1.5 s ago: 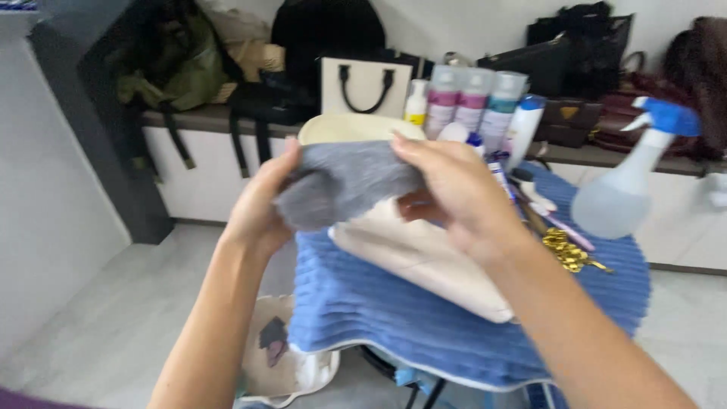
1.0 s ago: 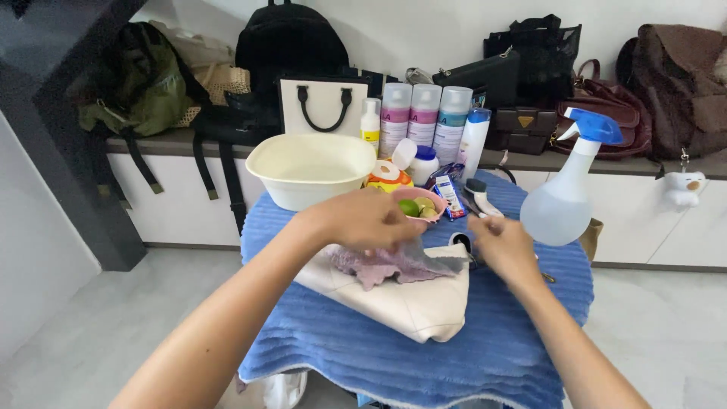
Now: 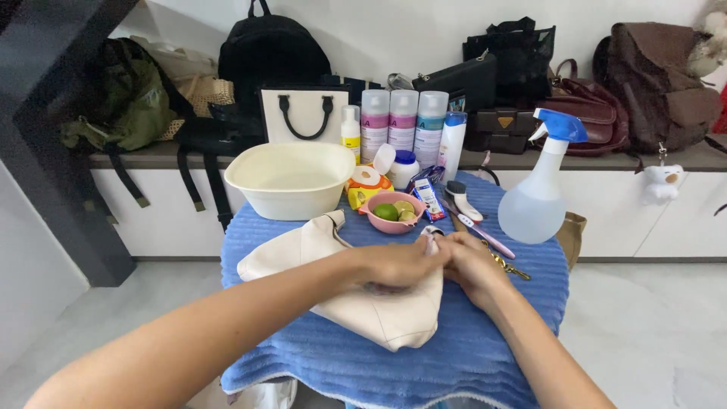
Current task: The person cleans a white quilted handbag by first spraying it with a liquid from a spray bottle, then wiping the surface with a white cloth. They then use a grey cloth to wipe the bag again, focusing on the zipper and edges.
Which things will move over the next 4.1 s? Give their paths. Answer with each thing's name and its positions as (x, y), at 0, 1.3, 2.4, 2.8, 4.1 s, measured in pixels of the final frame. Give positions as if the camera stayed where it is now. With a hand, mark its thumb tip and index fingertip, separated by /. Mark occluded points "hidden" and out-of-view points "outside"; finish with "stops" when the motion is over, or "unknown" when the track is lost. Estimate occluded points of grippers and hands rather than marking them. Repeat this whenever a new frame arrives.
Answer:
white quilted handbag: (361, 301) (338, 293) (361, 312) (354, 301) (338, 276)
grey and pink cloth: (409, 270) (385, 294) (315, 281) (301, 242) (390, 308)
left hand: (445, 279)/(432, 246) (419, 321)/(442, 296) (362, 291)/(370, 286) (330, 264)/(328, 246) (447, 357)/(455, 311)
right hand: (433, 245)/(438, 242) (433, 249)/(424, 248) (429, 248)/(424, 244) (433, 253)/(426, 248) (443, 247)/(441, 243)

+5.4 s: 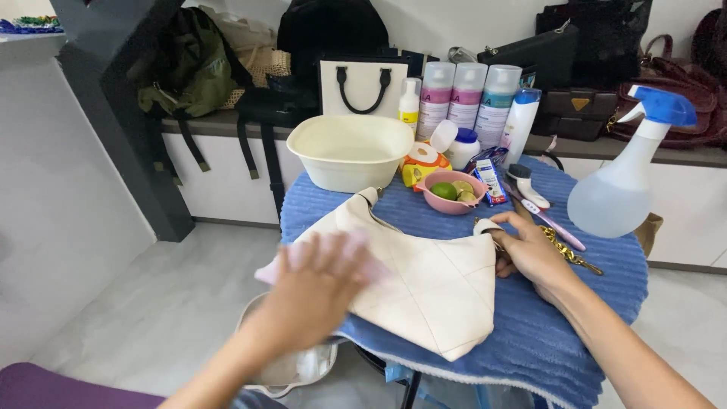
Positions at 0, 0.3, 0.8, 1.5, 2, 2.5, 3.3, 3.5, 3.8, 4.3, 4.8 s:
white quilted handbag: (400, 282) (399, 277) (397, 271) (367, 203) (360, 207) (424, 300) (405, 253) (407, 252) (399, 248) (396, 253) (402, 254)
grey and pink cloth: (324, 259) (338, 231) (356, 201) (342, 71) (513, 213) (566, 239) (389, 296) (389, 294) (372, 294) (349, 279) (362, 315)
left hand: (360, 286)/(363, 242) (352, 248)/(322, 205) (372, 206)/(344, 215) (362, 92)/(349, 93) (472, 207)/(487, 197) (608, 262)/(550, 222) (363, 358)/(400, 343) (378, 348)/(418, 313) (389, 325)/(408, 322) (348, 314)/(382, 323) (332, 327)/(383, 295)
right hand: (493, 229)/(484, 227) (494, 231)/(487, 221) (493, 230)/(486, 220) (495, 225)/(496, 219) (530, 231)/(485, 243) (546, 224)/(514, 226) (512, 229)/(522, 269) (509, 234)/(520, 277) (502, 239)/(515, 282) (500, 243)/(519, 295) (503, 243)/(509, 278)

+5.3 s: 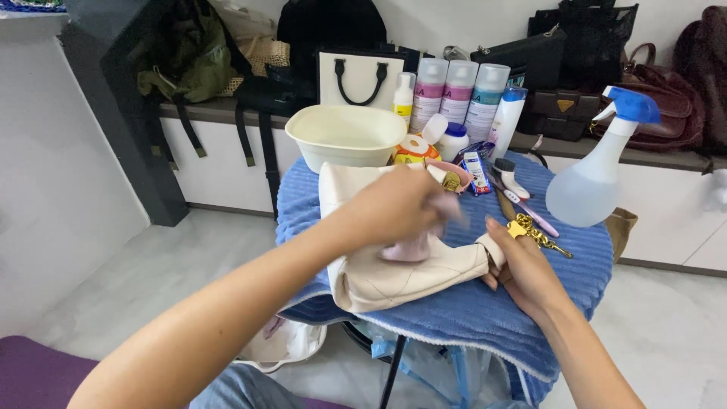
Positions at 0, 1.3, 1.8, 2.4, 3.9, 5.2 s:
white quilted handbag: (392, 264) (394, 246) (378, 212) (395, 266) (389, 259) (391, 244)
grey and pink cloth: (415, 236) (403, 177) (432, 245) (402, 213) (391, 214) (369, 240)
left hand: (431, 218)/(437, 209) (452, 107)/(422, 121) (472, 254)/(447, 252) (441, 252)/(429, 211) (426, 231)/(406, 181) (357, 273)/(374, 253)
right hand: (487, 222)/(483, 261) (490, 219)/(480, 255) (483, 221)/(484, 249) (465, 238)/(492, 264) (465, 236)/(486, 269) (461, 243)/(483, 273)

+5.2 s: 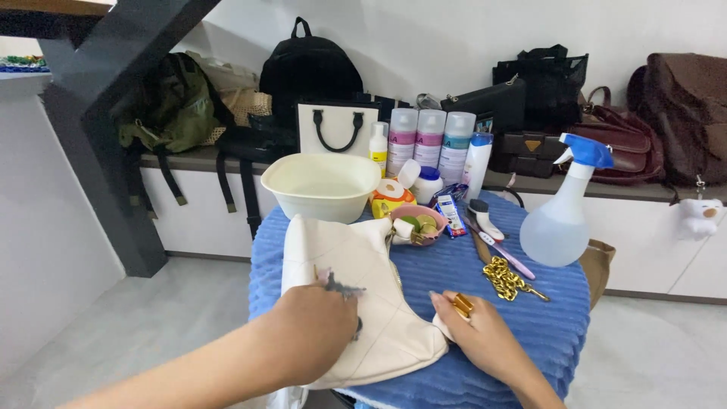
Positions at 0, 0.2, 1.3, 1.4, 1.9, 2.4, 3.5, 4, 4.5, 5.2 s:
white quilted handbag: (363, 298) (352, 304) (367, 313) (359, 310) (363, 324) (359, 207) (357, 261) (352, 291) (363, 292) (378, 241)
grey and pink cloth: (341, 295) (305, 253) (322, 274) (324, 249) (313, 249) (313, 155) (418, 202) (373, 247) (377, 223) (316, 231)
left hand: (328, 332)/(346, 308) (277, 273)/(318, 246) (331, 299)/(353, 266) (328, 262)/(331, 232) (340, 237)/(338, 243) (335, 157)/(360, 127) (435, 198)/(437, 189) (381, 237)/(403, 220) (379, 253)/(406, 237) (317, 279)/(339, 221)
right hand: (434, 294)/(457, 325) (434, 292)/(458, 323) (431, 299)/(455, 328) (430, 298)/(455, 328) (432, 292)/(455, 320) (439, 228)/(438, 203) (460, 178)/(424, 171) (457, 167)/(417, 187) (453, 167)/(418, 176) (462, 172)/(437, 164)

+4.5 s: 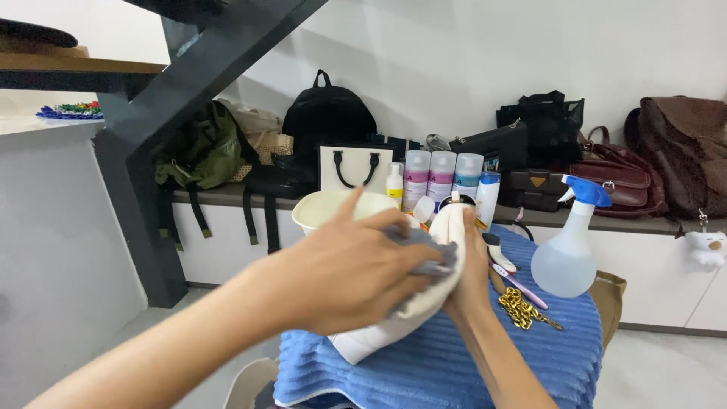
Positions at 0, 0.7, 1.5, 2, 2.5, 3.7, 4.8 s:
white quilted handbag: (398, 318) (408, 273) (380, 261) (406, 334) (407, 358) (407, 358) (395, 345)
grey and pink cloth: (420, 259) (370, 265) (325, 243) (352, 260) (426, 248) (539, 304) (464, 294)
left hand: (427, 282)/(442, 270) (370, 304)/(390, 257) (339, 212)/(321, 207) (367, 235)/(364, 233) (435, 201)/(428, 225) (510, 262)/(504, 277) (408, 284)/(416, 286)
right hand: (473, 210)/(441, 217) (480, 215)/(457, 207) (454, 196)/(437, 199) (453, 251)/(452, 260) (488, 253)/(483, 255) (557, 268)/(552, 271) (474, 292)/(475, 281)

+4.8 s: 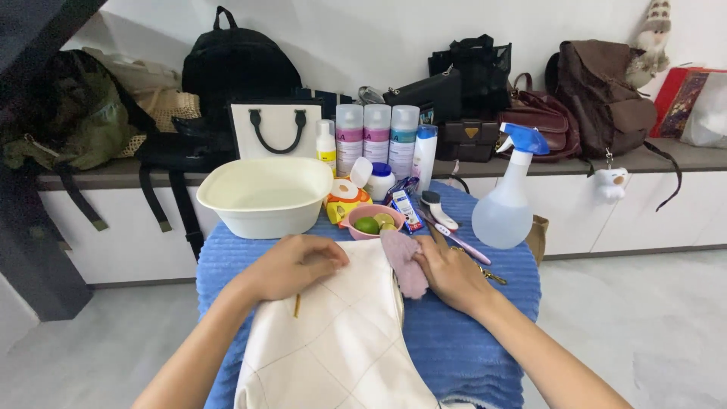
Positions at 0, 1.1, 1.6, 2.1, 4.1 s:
white quilted handbag: (332, 335) (338, 350) (329, 330) (331, 325) (337, 338)
grey and pink cloth: (404, 261) (506, 389) outside outside hidden
left hand: (340, 265)/(350, 265) (363, 273)/(366, 272) outside (408, 389)/(419, 393) unknown
right hand: (415, 257)/(416, 245) (549, 368)/(511, 358) outside/(452, 373) outside/(432, 370) outside

